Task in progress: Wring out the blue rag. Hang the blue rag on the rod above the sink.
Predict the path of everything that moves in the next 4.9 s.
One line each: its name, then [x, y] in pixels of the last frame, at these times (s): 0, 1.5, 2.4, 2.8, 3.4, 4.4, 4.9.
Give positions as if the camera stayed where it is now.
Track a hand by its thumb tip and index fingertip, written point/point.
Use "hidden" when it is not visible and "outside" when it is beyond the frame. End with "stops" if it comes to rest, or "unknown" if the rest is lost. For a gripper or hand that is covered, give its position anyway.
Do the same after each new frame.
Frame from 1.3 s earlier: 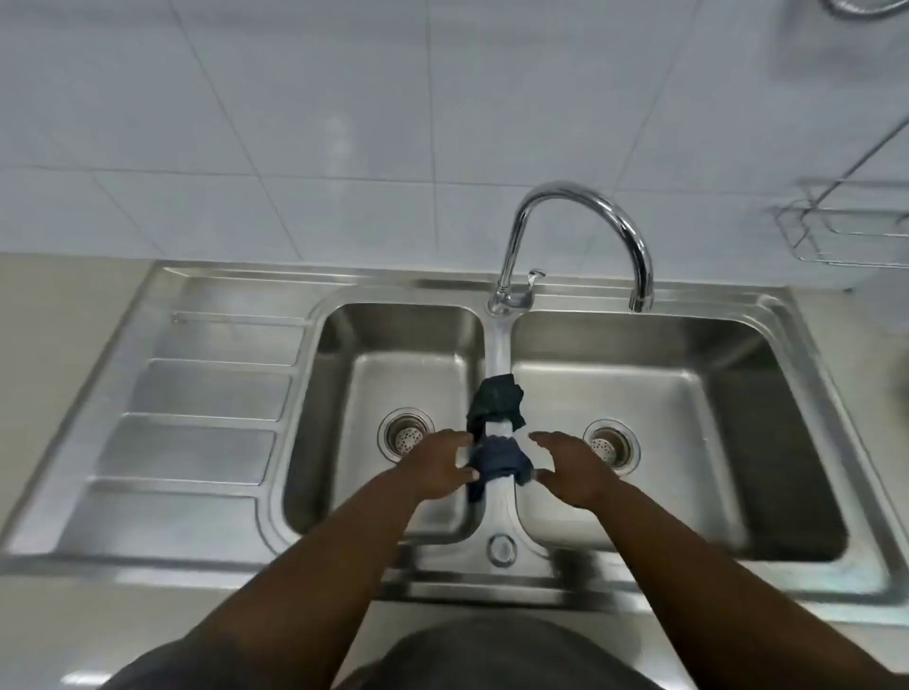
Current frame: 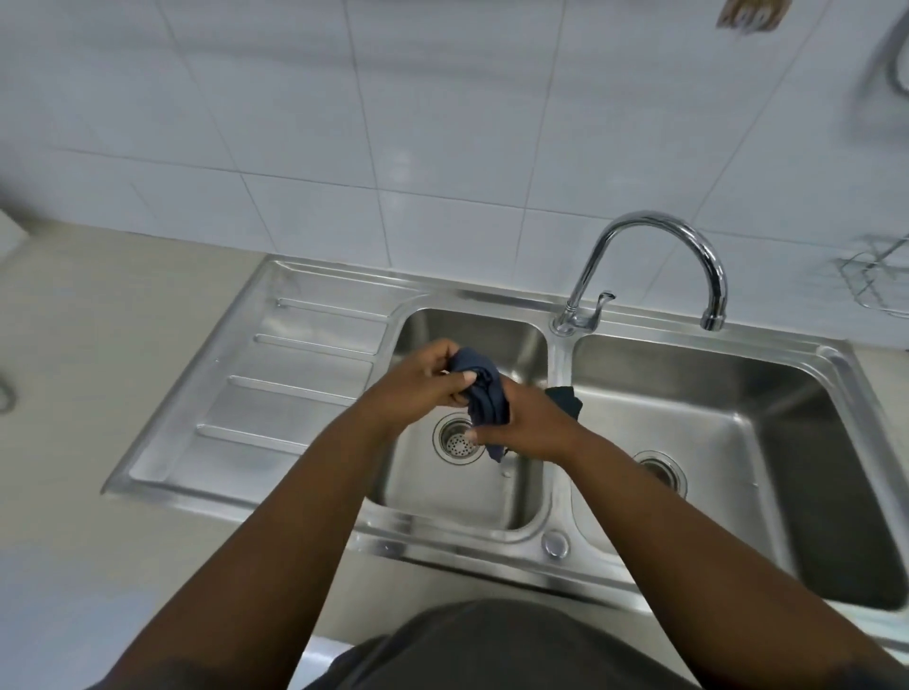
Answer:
blue rag: [484, 396] [453, 407] [461, 421] [455, 435] [451, 454] [452, 411] [462, 426]
left hand: [468, 379]/[467, 369] [435, 408]/[436, 398] [450, 423]/[463, 403] [443, 430]/[436, 428] [449, 487]/[439, 468] [437, 423]/[438, 388] [442, 426]/[432, 425]
right hand: [466, 435]/[464, 389] [431, 432]/[448, 431] [448, 442]/[464, 442] [452, 456]/[463, 456] [461, 462]/[472, 454] [479, 401]/[480, 407] [480, 397]/[488, 407]

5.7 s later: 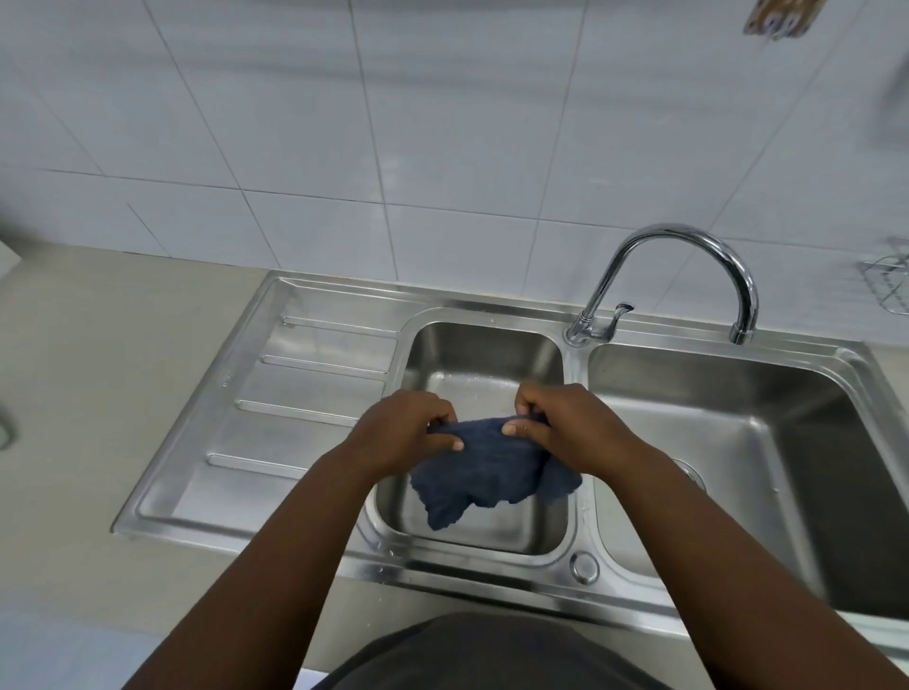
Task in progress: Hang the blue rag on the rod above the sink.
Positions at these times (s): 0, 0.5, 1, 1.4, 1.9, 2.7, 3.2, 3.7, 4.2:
blue rag: [490, 467] [487, 435] [498, 470] [488, 331] [486, 473] [476, 474] [454, 301] [382, 5] [379, 16]
left hand: [461, 435]/[451, 435] [402, 393]/[411, 394] [401, 436]/[407, 433] [364, 302]/[371, 291] [388, 390]/[393, 393] [374, 392]/[376, 394] [322, 266]/[332, 270] outside outside
right hand: [505, 424]/[528, 423] [570, 393]/[548, 400] [567, 407]/[563, 420] [601, 302]/[594, 284] [579, 385]/[565, 382] [586, 401]/[583, 406] [594, 261]/[583, 250] outside outside

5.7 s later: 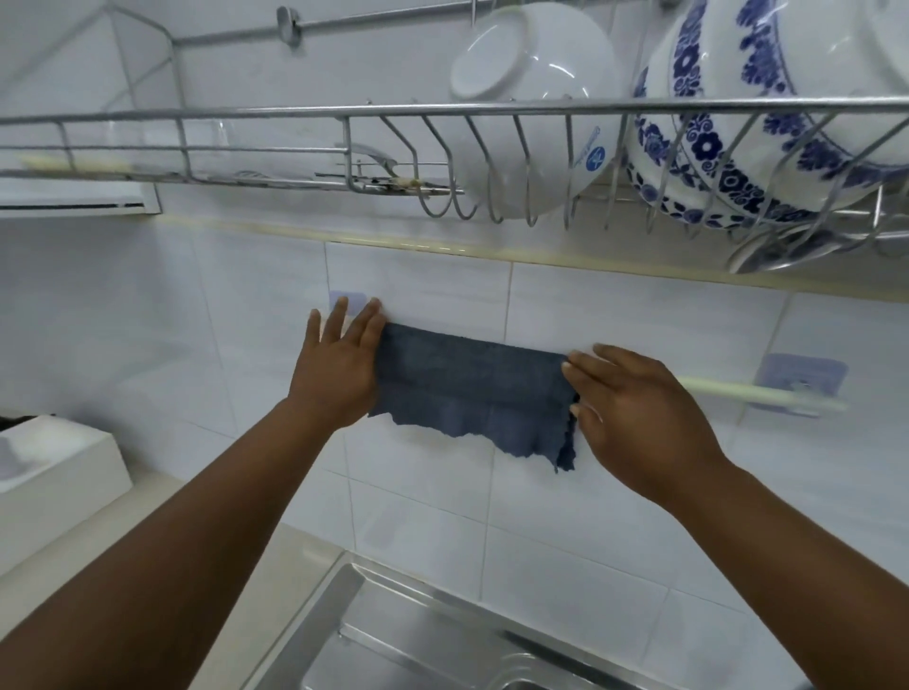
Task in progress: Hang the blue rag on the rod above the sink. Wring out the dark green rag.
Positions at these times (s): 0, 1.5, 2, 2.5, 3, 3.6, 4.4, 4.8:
blue rag: [473, 391] [442, 382] stops
left hand: [384, 378]/[377, 312] outside outside outside outside outside outside outside
right hand: [587, 411]/[580, 374] outside outside outside outside outside outside outside

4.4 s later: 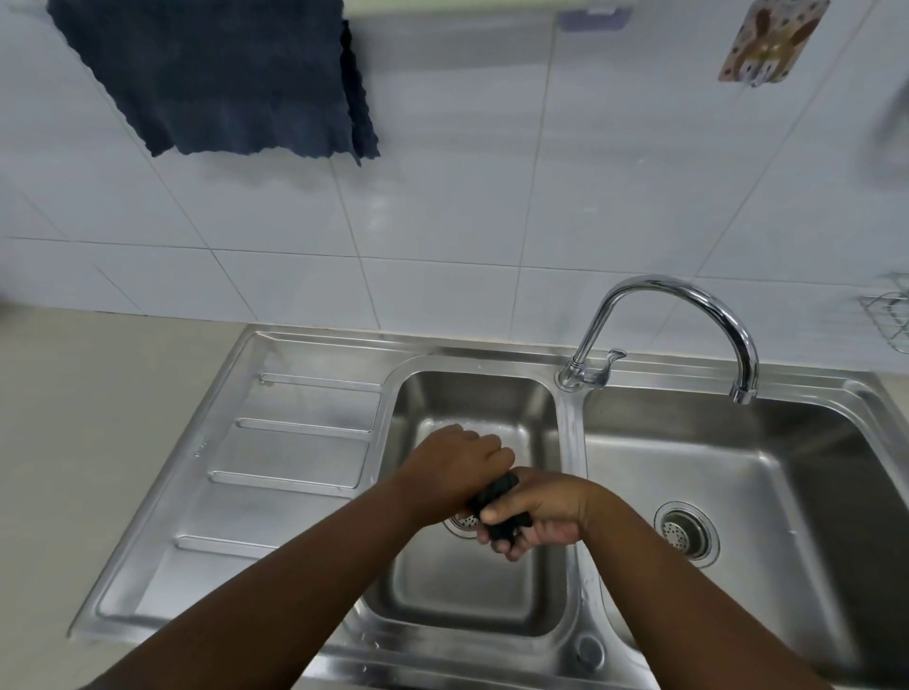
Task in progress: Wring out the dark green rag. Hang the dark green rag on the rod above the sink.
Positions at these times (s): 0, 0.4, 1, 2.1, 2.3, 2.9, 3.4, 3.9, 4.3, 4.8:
dark green rag: [500, 505] [485, 506] [499, 512] [483, 541] [483, 550] [490, 533] [502, 478] [487, 469] [485, 536] [457, 443]
left hand: [485, 484]/[485, 474] [468, 503]/[457, 499] [478, 518]/[496, 478] [469, 557]/[469, 544] [473, 578]/[471, 572] [476, 564]/[486, 531] [440, 511]/[445, 469] [349, 461]/[362, 464] [322, 425]/[332, 427] [334, 418]/[330, 395]
right hand: [478, 525]/[467, 523] [481, 525]/[484, 519] [485, 540]/[488, 537] [492, 554]/[488, 503] [505, 593]/[493, 527] [485, 567]/[495, 518] [538, 469]/[538, 502] [572, 454]/[563, 460] [544, 520]/[524, 449] [595, 416]/[580, 410]

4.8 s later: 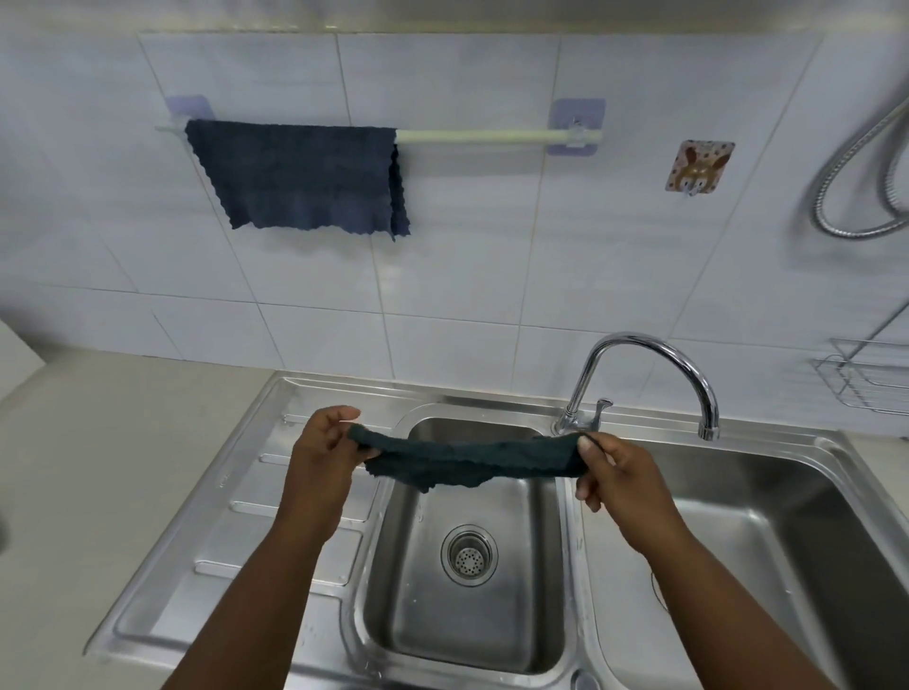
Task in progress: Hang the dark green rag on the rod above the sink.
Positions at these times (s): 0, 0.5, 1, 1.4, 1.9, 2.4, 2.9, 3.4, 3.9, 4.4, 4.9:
dark green rag: [466, 460] [455, 351] [467, 506] [466, 377] [454, 455] [465, 517] [463, 415] [449, 259] [448, 127] [441, 189] [445, 186]
left hand: [364, 435]/[362, 415] [306, 318]/[323, 316] [351, 414]/[356, 416] [346, 403]/[361, 408] [334, 391]/[345, 392] [360, 452]/[368, 460] [353, 404]/[362, 388] [318, 151]/[319, 146] [320, 48]/[328, 32] [367, 113]/[358, 121] [369, 118]/[356, 127]
right hand: [581, 442]/[569, 439] [603, 374]/[582, 343] [539, 464]/[538, 455] [561, 411]/[572, 436] [562, 440]/[554, 417] [577, 466]/[570, 476] [585, 400]/[577, 403] [610, 134]/[599, 141] [545, 109]/[553, 40] [539, 116]/[539, 104] [550, 97]/[530, 89]

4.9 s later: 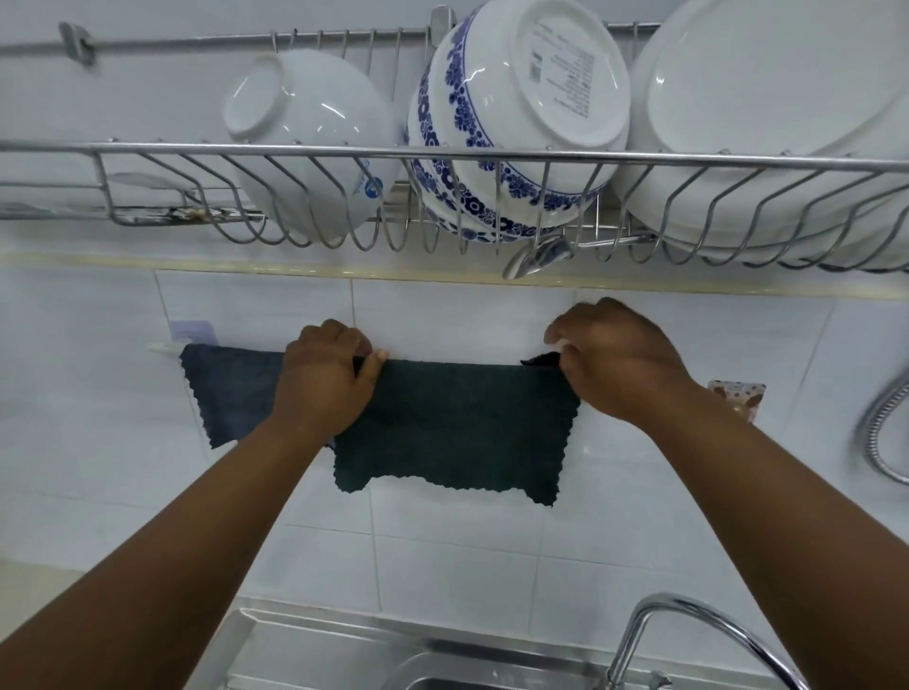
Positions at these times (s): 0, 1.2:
left hand: [377, 353]/[362, 356] [339, 395]/[356, 358]
right hand: [571, 346]/[547, 334] [591, 400]/[570, 377]

